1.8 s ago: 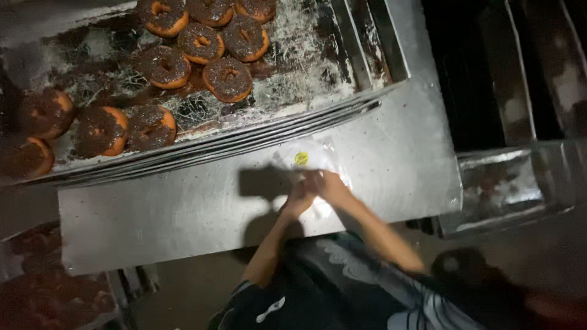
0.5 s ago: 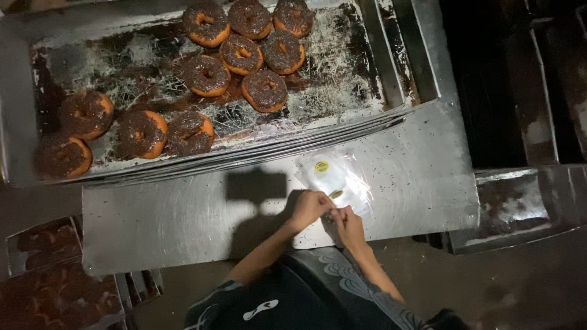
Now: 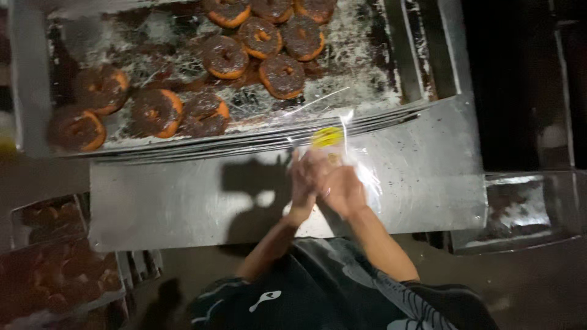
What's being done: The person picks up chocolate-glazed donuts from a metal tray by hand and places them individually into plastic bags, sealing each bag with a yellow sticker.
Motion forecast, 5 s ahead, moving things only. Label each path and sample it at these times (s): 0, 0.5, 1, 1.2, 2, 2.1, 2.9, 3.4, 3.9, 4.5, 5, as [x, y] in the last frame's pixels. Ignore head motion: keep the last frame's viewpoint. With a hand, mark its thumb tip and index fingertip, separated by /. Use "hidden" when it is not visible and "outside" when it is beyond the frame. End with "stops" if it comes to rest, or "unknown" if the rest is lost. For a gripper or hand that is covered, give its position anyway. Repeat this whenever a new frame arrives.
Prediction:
chocolate-glazed donut: [283, 76] [286, 95] [250, 172] [310, 167] hidden hidden hidden hidden hidden hidden hidden
chocolate-glazed donut: [205, 115] [205, 115] [205, 115] [205, 115] [205, 115] [205, 115] [204, 118] [250, 157] [329, 154] hidden hidden
clear plastic bag with yellow sticker: [323, 147] [178, 180] [245, 167] [321, 167] hidden hidden hidden hidden hidden hidden hidden
clear plastic bag with yellow sticker: hidden hidden hidden hidden [365, 185] [362, 182] [184, 178] [210, 164] [330, 148] hidden hidden
left hand: [316, 175]/[309, 154] [167, 187]/[168, 174] [265, 193]/[264, 167] [340, 214]/[336, 197] [370, 198]/[369, 196] [382, 207]/[380, 206] [192, 204]/[181, 177] [198, 179]/[196, 152] [345, 201]/[350, 184] [308, 218]/[312, 203] [368, 203]/[369, 193]
right hand: [338, 171]/[324, 161] [279, 116]/[294, 85] [271, 206]/[294, 167] [354, 167]/[362, 158] [377, 216]/[372, 213] [378, 213]/[374, 213] [235, 146]/[229, 127] [257, 152]/[274, 114] [350, 103]/[349, 107] [190, 279]/[164, 263] [287, 264]/[265, 254]

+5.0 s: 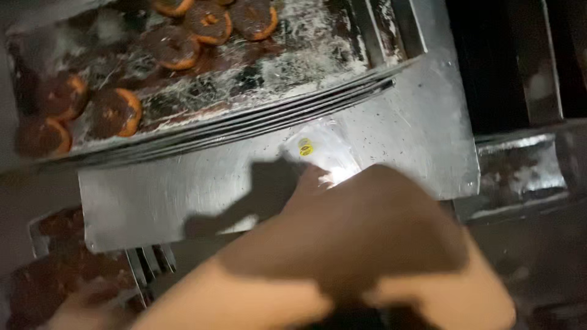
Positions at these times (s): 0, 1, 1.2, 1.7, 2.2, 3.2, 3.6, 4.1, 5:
chocolate-glazed donut: [254, 16] [254, 16] [254, 16] [232, 17] [208, 166] [275, 164] [263, 173] [246, 177] [236, 182]
clear plastic bag with yellow sticker: [319, 156] [320, 155] [301, 150] [135, 180] [141, 147] [242, 192] [187, 159] [159, 159] [154, 157]
left hand: [316, 183]/[318, 172] [340, 165]/[338, 162] [331, 167]/[325, 157] [156, 174]/[155, 166] [173, 156]/[175, 129] [265, 191]/[270, 194] [195, 153]/[212, 146] [178, 167]/[192, 149] [171, 168]/[184, 163]
right hand: [226, 257]/[198, 250] [346, 166]/[345, 164] [328, 126]/[316, 125] [214, 44]/[236, 0] [208, 180]/[199, 143] [291, 167]/[266, 156] [268, 193]/[263, 147] [247, 197]/[247, 193] [244, 197]/[234, 201]

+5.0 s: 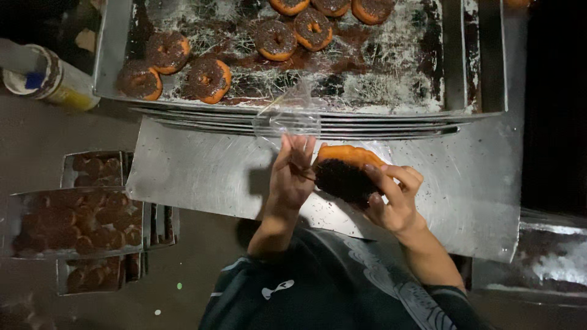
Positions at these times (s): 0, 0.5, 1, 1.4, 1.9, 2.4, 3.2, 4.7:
chocolate-glazed donut: [349, 173] [321, 167] [336, 189] [326, 184] [450, 64] hidden hidden hidden
clear plastic bag with yellow sticker: [289, 124] [285, 141] [300, 138] [291, 164] [440, 64] hidden hidden hidden
clear plastic bag with yellow sticker: hidden hidden hidden hidden [358, 180] [378, 175] [255, 141] hidden
left hand: [282, 140]/[294, 139] [283, 166]/[304, 153] [289, 190]/[303, 167] [298, 197]/[312, 178] [368, 205]/[365, 192] [387, 198]/[385, 199] [245, 145]/[245, 134] [365, 204]/[366, 198]
right hand: [358, 189]/[368, 189] [317, 198]/[339, 155] [332, 199]/[359, 187] [305, 211]/[342, 188] [400, 86]/[412, 64] [381, 208]/[382, 208] [354, 52]/[366, 26] [379, 191]/[378, 185]

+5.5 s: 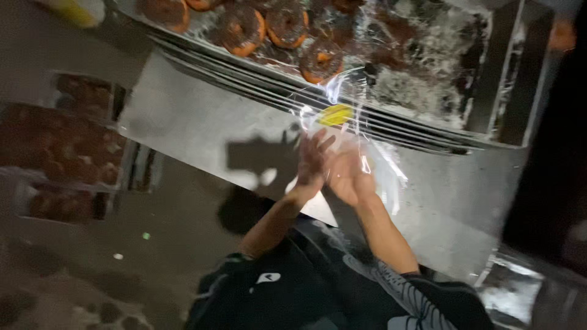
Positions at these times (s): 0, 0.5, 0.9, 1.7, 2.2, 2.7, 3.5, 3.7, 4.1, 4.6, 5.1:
chocolate-glazed donut: [321, 60] [307, 66] [251, 100] hidden hidden hidden hidden hidden hidden hidden hidden
chocolate-glazed donut: [286, 24] [286, 24] [286, 24] [286, 24] [286, 24] [286, 24] [248, 98] [288, 103] hidden hidden hidden
clear plastic bag with yellow sticker: [334, 124] [167, 87] [249, 87] hidden hidden hidden hidden hidden hidden hidden hidden
clear plastic bag with yellow sticker: hidden hidden hidden [353, 184] [367, 181] [226, 97] [238, 74] [289, 97] hidden hidden hidden
clear plastic bag with yellow sticker: hidden hidden hidden hidden hidden hidden hidden hidden [331, 178] [346, 180] [290, 109]
left hand: [324, 153]/[315, 135] [154, 94]/[164, 83] [239, 110]/[275, 102] [347, 190]/[343, 189] [361, 203]/[357, 199] [216, 95]/[234, 97] [233, 109]/[245, 85] [243, 166]/[296, 129] [308, 189]/[311, 179] [334, 194]/[335, 191] [257, 112]/[273, 109]
right hand: [351, 157]/[331, 142] [300, 93]/[323, 55] [257, 134]/[280, 116] [344, 227]/[345, 223] [361, 209]/[360, 206] [253, 122]/[245, 113] [237, 126]/[260, 99] [289, 137]/[318, 126] [371, 149]/[380, 139] [343, 211]/[346, 212] [290, 148]/[285, 129]

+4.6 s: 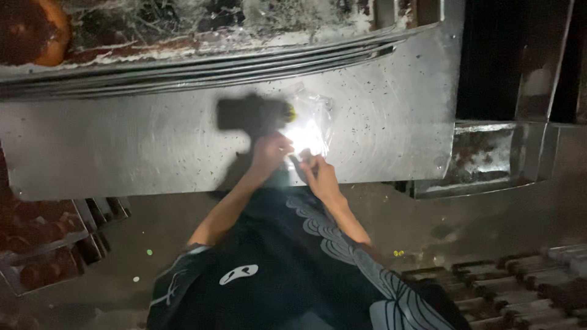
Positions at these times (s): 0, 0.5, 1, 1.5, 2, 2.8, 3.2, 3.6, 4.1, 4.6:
chocolate-glazed donut: [32, 32] [32, 32] [12, 25] [60, 76] hidden hidden hidden hidden hidden hidden
chocolate-glazed donut: outside outside outside outside outside outside outside outside [86, 41] [111, 74]
clear plastic bag with yellow sticker: [301, 130] [196, 80] outside [67, 66] hidden hidden hidden hidden hidden hidden
clear plastic bag with yellow sticker: hidden hidden hidden [281, 128] [281, 128] [297, 122] [180, 46] [1, 99] outside [113, 68]
left hand: [290, 150]/[291, 147] [153, 99]/[172, 88] outside [67, 98]/[95, 71] [288, 151]/[289, 150] [295, 143]/[295, 144] [137, 104]/[121, 83] outside outside [106, 107]/[141, 85]
right hand: [307, 163]/[311, 163] [208, 125]/[195, 106] [38, 64]/outside [89, 120]/[91, 64] [278, 107]/[293, 86] [303, 150]/[301, 142] [173, 97]/[171, 81] outside [60, 68]/[40, 34] [138, 129]/[121, 105]

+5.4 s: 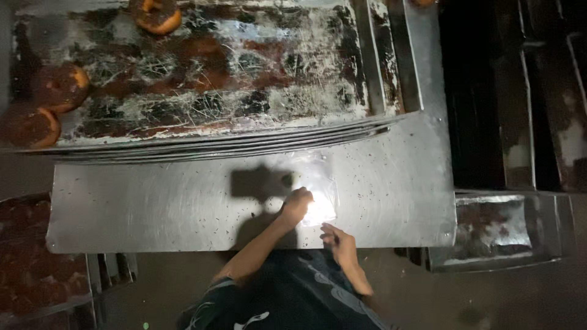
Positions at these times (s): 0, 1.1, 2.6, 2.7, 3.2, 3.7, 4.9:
chocolate-glazed donut: [30, 126] [30, 126] [30, 126] [30, 126] [30, 126] [30, 126] [172, 163]
clear plastic bag with yellow sticker: [307, 188] outside hidden hidden hidden hidden hidden
clear plastic bag with yellow sticker: hidden hidden [299, 191] [301, 193] [302, 196] outside [137, 172]
left hand: [310, 201]/[311, 199] [18, 204]/[13, 185] [305, 207]/[303, 208] [308, 213]/[306, 217] [301, 219]/[300, 214] outside [168, 206]/[181, 183]
right hand: [325, 230]/[322, 221] [130, 63]/[143, 20] [297, 221]/[294, 212] [300, 233]/[299, 227] [302, 219]/[302, 216] [28, 161]/[1, 155] [169, 204]/[166, 180]

